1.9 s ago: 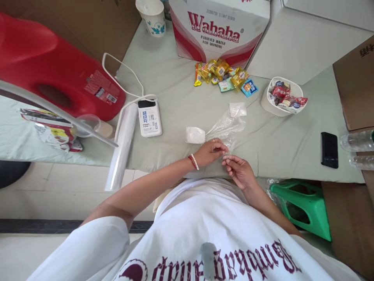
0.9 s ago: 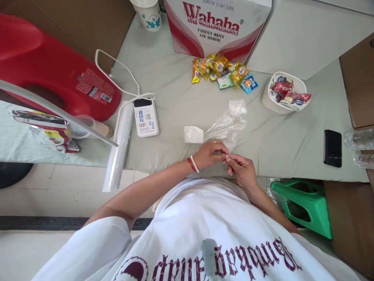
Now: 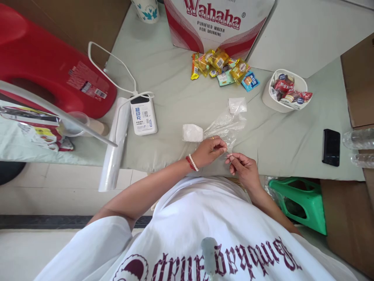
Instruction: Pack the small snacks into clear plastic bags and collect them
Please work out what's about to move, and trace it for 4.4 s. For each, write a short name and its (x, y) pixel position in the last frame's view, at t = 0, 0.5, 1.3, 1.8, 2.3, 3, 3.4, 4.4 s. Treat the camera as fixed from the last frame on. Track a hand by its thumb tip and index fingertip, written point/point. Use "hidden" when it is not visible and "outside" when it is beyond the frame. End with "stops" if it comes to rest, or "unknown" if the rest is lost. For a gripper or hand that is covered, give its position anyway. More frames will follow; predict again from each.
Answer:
clear plastic sheet: (227, 126) (227, 127) (228, 127) (227, 127) (228, 127) (228, 129) (222, 140) (208, 151)
left hand: (228, 150)/(226, 153) (231, 152)/(229, 157) (228, 147)/(227, 151) (235, 157)/(235, 156) (226, 145)/(227, 149) (229, 151)/(229, 154) (198, 129)/(192, 132) unknown
right hand: (230, 157)/(226, 157) (230, 156)/(226, 157) (230, 154)/(227, 155) (233, 156)/(228, 154) (232, 154)/(229, 155) (231, 156)/(227, 155) (240, 157)/(238, 159) (235, 128)/(234, 133)

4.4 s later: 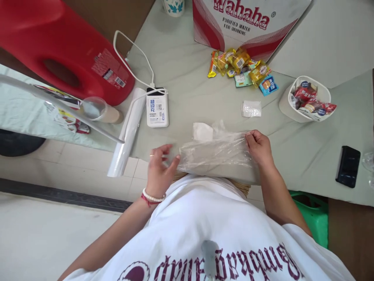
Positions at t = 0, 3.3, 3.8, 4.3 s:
clear plastic sheet: (215, 152) (218, 143) (212, 145) (211, 144)
yellow wrapped snack cake: (259, 73) hidden (216, 136) (216, 136)

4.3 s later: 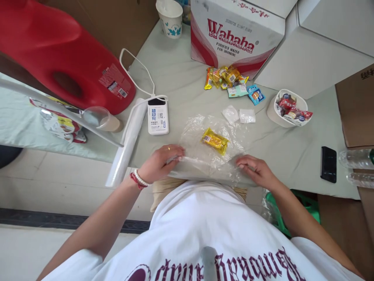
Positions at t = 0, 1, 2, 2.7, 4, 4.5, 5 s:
clear plastic sheet: (210, 148) (212, 144) (214, 140) (212, 147) (220, 145) (248, 132) (295, 107)
yellow wrapped snack cake: (214, 141) (213, 149) (218, 148) (214, 147) (221, 146) (249, 132) (295, 107)
left hand: (181, 158)/(185, 158) (180, 167)/(183, 169) (190, 134)/(200, 125) (187, 154)/(196, 155) (215, 147)/(208, 145) (229, 151)/(224, 142) (194, 157)/(191, 156)
right hand: (241, 166)/(236, 166) (218, 165)/(217, 147) (216, 123)/(211, 116) (219, 158)/(208, 156) (229, 144)/(226, 143) (260, 129)/(260, 124) (303, 95)/(302, 101)

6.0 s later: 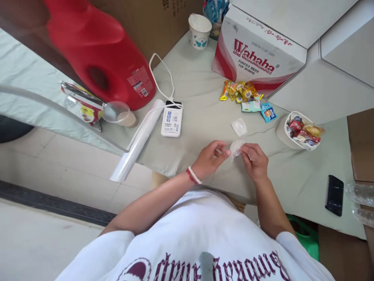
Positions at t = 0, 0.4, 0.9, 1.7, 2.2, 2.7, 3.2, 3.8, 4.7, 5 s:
clear plastic sheet: (236, 147) (234, 153) (225, 146) (225, 150) (230, 166) (228, 152) (223, 148) (220, 145) (232, 146) (230, 154)
left hand: (229, 152)/(225, 150) (227, 157)/(228, 159) (217, 147)/(211, 149) (223, 150)/(219, 153) (222, 161)/(214, 161) (201, 141)/(191, 142) (203, 143)/(195, 144) (203, 142)/(198, 140) (232, 153)/(230, 154) (219, 142)/(213, 143)
right hand: (242, 153)/(237, 150) (239, 153)/(235, 148) (244, 155)/(245, 151) (225, 159)/(222, 160) (236, 163)/(234, 163) (258, 165)/(256, 165) (250, 160)/(245, 159) (238, 152)/(236, 154) (235, 152)/(235, 149) (246, 146)/(243, 150)

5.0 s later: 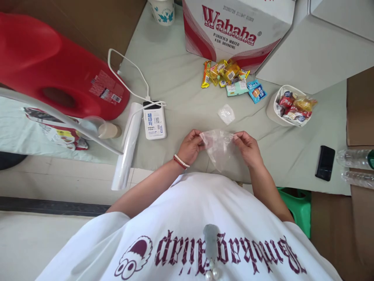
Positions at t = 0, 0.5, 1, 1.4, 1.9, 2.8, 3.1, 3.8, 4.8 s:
clear plastic sheet: (218, 147) (212, 144) (219, 138) (221, 139) (221, 136) (224, 140) (219, 142) stops
mint green snack packet: (237, 88) (237, 88) (237, 88) (237, 88) (237, 88) (237, 88) (237, 88) (222, 142) (221, 141)
yellow wrapped snack cake: (231, 73) (231, 73) (231, 73) (231, 73) (231, 73) (231, 73) (231, 73) (231, 73) (238, 93)
left hand: (206, 136)/(202, 137) (207, 123)/(204, 134) (214, 129)/(210, 147) (210, 128)/(211, 145) (193, 118)/(195, 129) (203, 151)/(205, 134) (201, 152)/(201, 135) (201, 152)/(203, 135) (198, 157)/(198, 138)
right hand: (233, 136)/(232, 139) (225, 142)/(226, 143) (239, 115)/(235, 121) (232, 128)/(234, 133) (248, 129)/(250, 133) (254, 118)/(250, 119) (244, 98)/(244, 98) (225, 133)/(221, 135) (237, 98)/(238, 93)

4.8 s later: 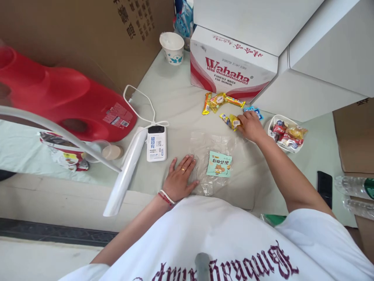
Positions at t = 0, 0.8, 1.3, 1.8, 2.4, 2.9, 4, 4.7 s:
clear plastic sheet: (217, 163) (217, 163) (217, 163) (219, 163) (219, 172) stops
mint green snack packet: (219, 164) (219, 164) (222, 164) (218, 169) (232, 169) stops
small yellow and blue candy stick: (226, 119) (230, 122) (232, 164) (218, 159) (268, 184) (220, 128) stops
yellow wrapped snack cake: (235, 121) (233, 111) (233, 111) (233, 111) (233, 111) (233, 111) (230, 110) (219, 176)
left hand: (196, 180)/(197, 161) (197, 180)/(197, 159) (197, 181)/(195, 159) (194, 185)/(208, 175) (186, 175)/(194, 167) (188, 181)/(190, 165) (180, 189)/(195, 176) (182, 191)/(191, 174)
right hand: (234, 125)/(235, 119) (233, 124)/(232, 121) (235, 169)/(230, 162) (223, 168)/(215, 156) (265, 185)/(262, 176) (226, 127)/(226, 116) (226, 118)/(230, 106) (227, 178)/(217, 171)

